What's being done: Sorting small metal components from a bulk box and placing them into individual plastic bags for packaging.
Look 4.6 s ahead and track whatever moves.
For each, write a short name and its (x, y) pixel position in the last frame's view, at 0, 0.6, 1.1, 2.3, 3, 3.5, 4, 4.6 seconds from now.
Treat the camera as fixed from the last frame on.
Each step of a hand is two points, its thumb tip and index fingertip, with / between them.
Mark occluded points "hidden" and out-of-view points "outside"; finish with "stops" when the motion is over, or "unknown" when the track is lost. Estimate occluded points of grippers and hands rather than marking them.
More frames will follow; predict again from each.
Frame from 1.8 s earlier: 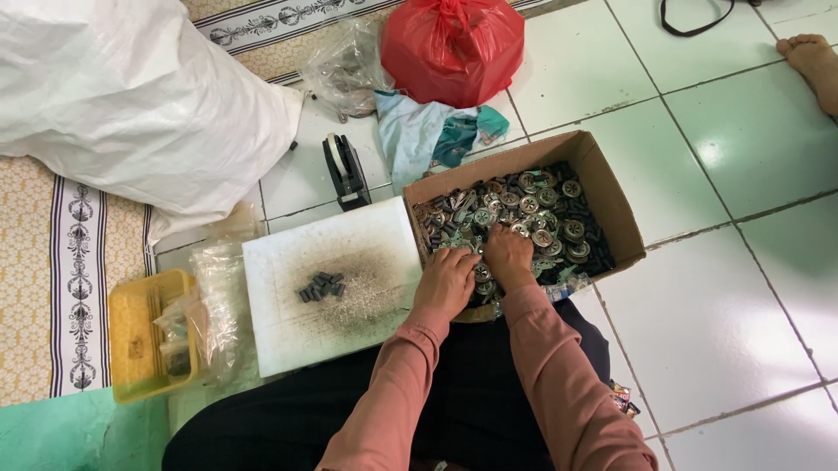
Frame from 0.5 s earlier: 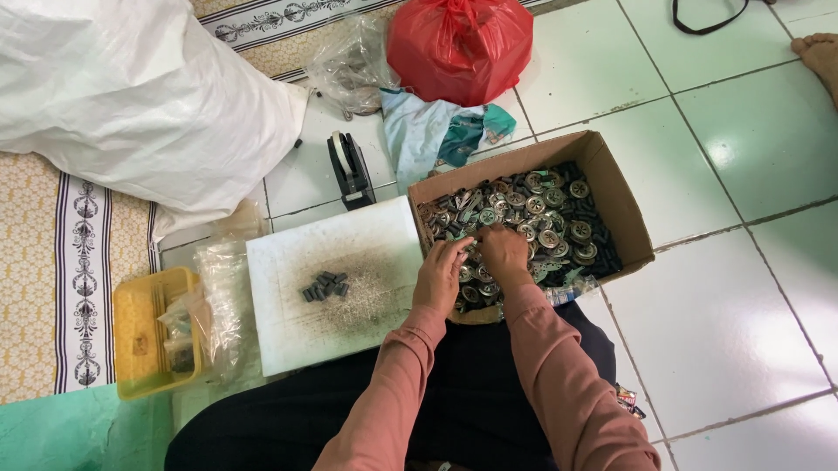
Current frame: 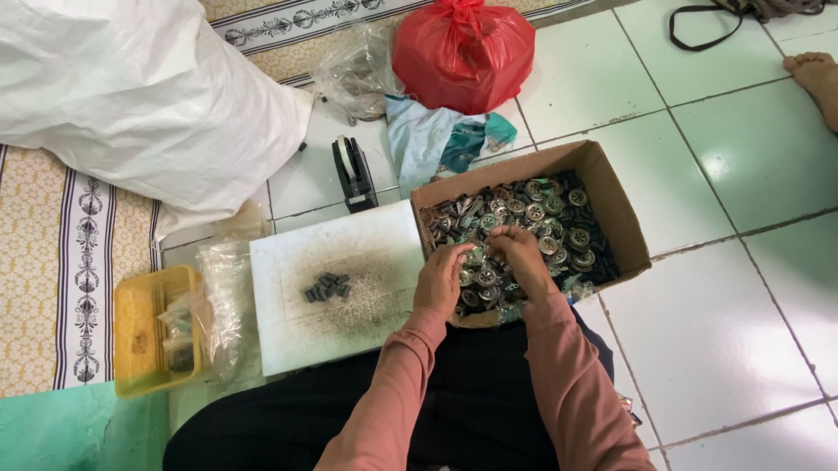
handful of small black parts: (494, 239) (478, 253) (480, 255) (505, 235) (400, 283) (351, 288) (343, 286) (349, 300)
left hand: (460, 256)/(470, 246) (456, 254)/(469, 245) (471, 255)/(468, 256) (475, 261)/(472, 264) (306, 325)/(305, 326) (305, 315)/(306, 317) (318, 315)/(321, 314) (310, 306)/(316, 285)
right hand: (494, 237)/(490, 235) (481, 256)/(481, 254) (481, 262)/(484, 254) (508, 231)/(504, 236) (405, 282)/(407, 276) (354, 286)/(355, 281) (339, 284)/(349, 279) (352, 302)/(357, 296)

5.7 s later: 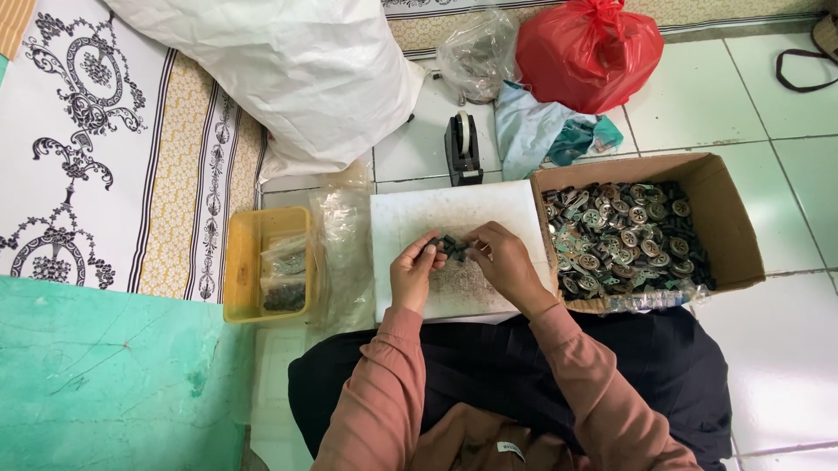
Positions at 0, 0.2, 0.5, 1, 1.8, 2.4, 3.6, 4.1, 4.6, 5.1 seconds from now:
left hand: (432, 247)/(436, 233) (448, 253)/(447, 239) (455, 259)/(457, 242) (430, 246)/(428, 234) (443, 267)/(444, 248) (431, 256)/(428, 239) (604, 281)/(607, 259) (586, 275)/(590, 263) (608, 237)/(609, 215) (600, 235)/(601, 217)
right hand: (467, 253)/(465, 242) (455, 254)/(454, 236) (465, 251)/(463, 241) (459, 258)/(457, 250) (478, 262)/(482, 253) (482, 257)/(485, 251) (632, 245)/(629, 237) (601, 249)/(595, 245) (625, 227)/(617, 220) (620, 228)/(612, 219)

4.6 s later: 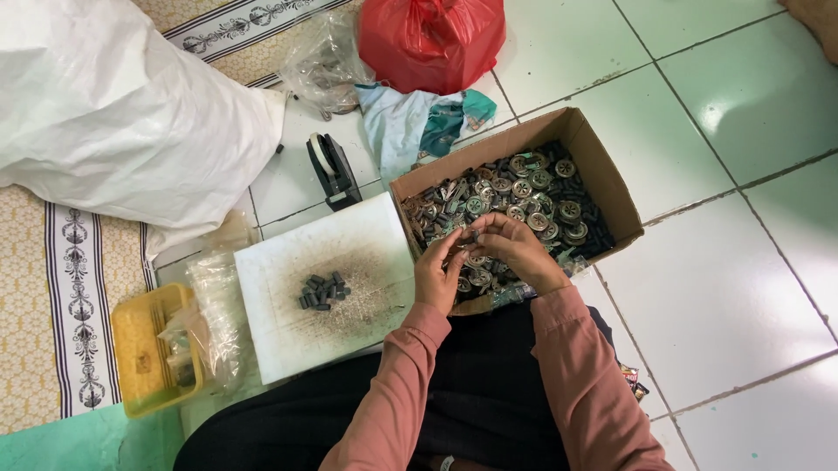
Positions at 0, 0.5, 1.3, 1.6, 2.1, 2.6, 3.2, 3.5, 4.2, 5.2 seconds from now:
handful of small black parts: (469, 239) (465, 239) (465, 246) (464, 243) (467, 242) (474, 231) (481, 243) (433, 257) (306, 293) hidden
left hand: (464, 250)/(460, 226) (459, 248)/(454, 230) (465, 252)/(460, 234) (461, 249)/(458, 234) (465, 248)/(465, 239) (461, 247)/(464, 244) (429, 297)/(428, 288) (263, 328)/(263, 319) (285, 300)/(291, 292) (280, 300)/(288, 282)
right hand: (478, 236)/(472, 228) (476, 236)/(470, 226) (471, 244)/(463, 235) (472, 244)/(467, 232) (473, 242)/(468, 237) (477, 234)/(473, 227) (478, 250)/(480, 236) (433, 265)/(434, 250) (311, 291)/(302, 287) (327, 280)/(309, 271)

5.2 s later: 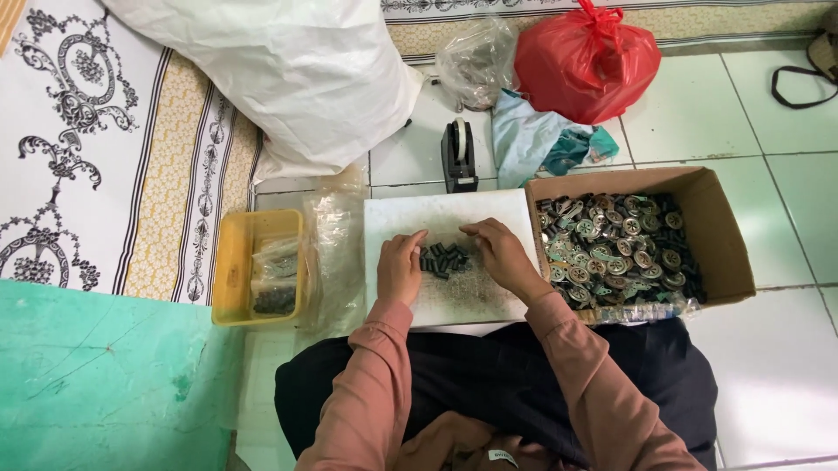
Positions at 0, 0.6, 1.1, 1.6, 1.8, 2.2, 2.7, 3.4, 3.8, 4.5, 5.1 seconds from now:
handful of small black parts: hidden hidden hidden hidden hidden hidden hidden hidden (590, 237) (600, 230) (609, 223)
left hand: (417, 246)/(427, 232) (529, 261)/(535, 239) (597, 296)/(584, 277) (583, 299)/(567, 283) stops
right hand: (480, 239)/(463, 226) (655, 240)/(656, 225) (634, 238)/(661, 229) (593, 226)/(584, 221) (621, 239)/(619, 228) (573, 253)/(579, 227) (616, 239)/(612, 233) (576, 256)/(579, 250) (584, 244)/(581, 233) (559, 258)/(567, 252) (621, 212)/(604, 209)

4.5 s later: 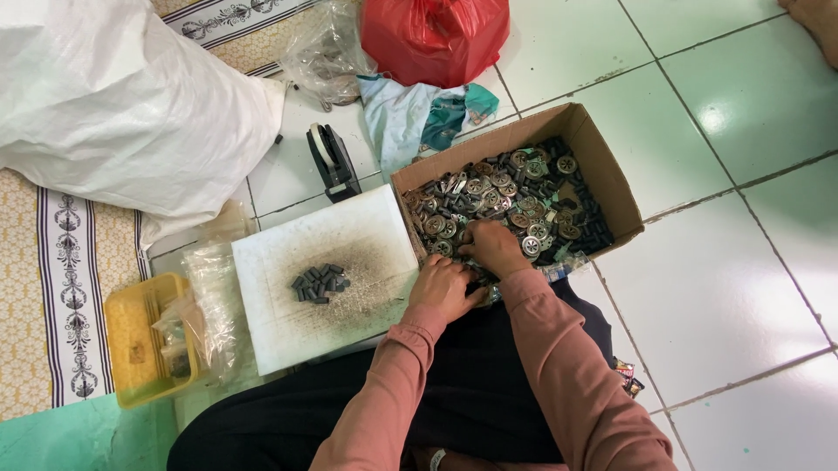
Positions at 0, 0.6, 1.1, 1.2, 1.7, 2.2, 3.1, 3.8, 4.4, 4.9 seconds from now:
handful of small black parts: (486, 216) (490, 207) (477, 226) (474, 230) (461, 249) (463, 250) (463, 240) (476, 240) (402, 276) (332, 289)
left hand: (484, 288)/(472, 278) (486, 290)/(472, 280) (485, 289)/(470, 279) (485, 290)/(470, 281) (463, 255)/(458, 235) (462, 258)/(458, 253) (456, 252)/(457, 239) (462, 259)/(465, 249) (282, 332)/(281, 320) (328, 306)/(327, 300)
right hand: (461, 251)/(470, 242) (497, 193)/(481, 194) (465, 255)/(475, 247) (463, 255)/(476, 246) (464, 244)/(458, 250) (462, 253)/(468, 247) (474, 236)/(471, 230) (483, 237)/(476, 222) (403, 290)/(391, 278) (339, 297)/(322, 284)

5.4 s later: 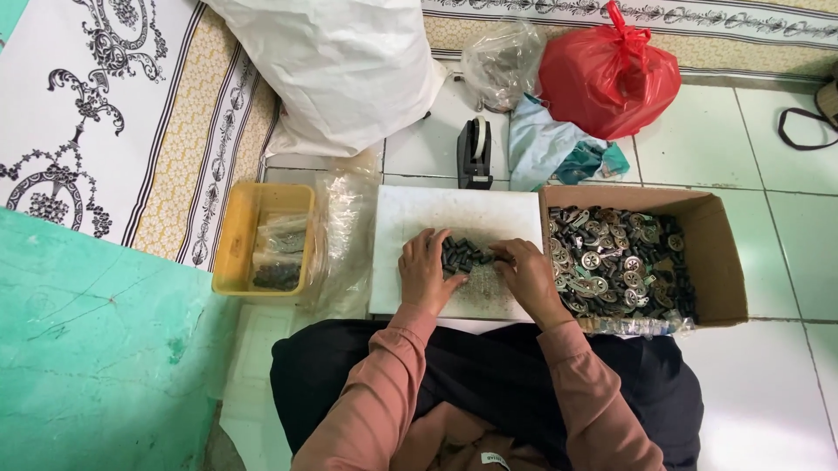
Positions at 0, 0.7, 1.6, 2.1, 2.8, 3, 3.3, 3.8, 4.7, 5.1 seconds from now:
clear plastic bag: hidden hidden (336, 225) (332, 228) (330, 228) (329, 234) (349, 240) (455, 276) (571, 303) (561, 313)
clear plastic bag: hidden hidden hidden hidden hidden hidden (346, 253) (403, 321) (327, 259) (349, 247)
left hand: (466, 277)/(448, 230) (470, 276)/(453, 233) (330, 257)/(338, 256) (333, 250)/(345, 251) (335, 251)/(354, 250) (320, 251)/(349, 254) (309, 264)/(324, 271) (379, 302)/(378, 300) (302, 305)/(281, 269) (331, 276)/(328, 280)
right hand: (494, 266)/(492, 248) (523, 261)/(518, 243) (372, 237)/(362, 224) (354, 231)/(341, 207) (349, 215)/(353, 208) (359, 224)/(359, 219) (376, 218)/(373, 209) (508, 234)/(518, 232) (657, 280)/(654, 282) (645, 294)/(643, 296)

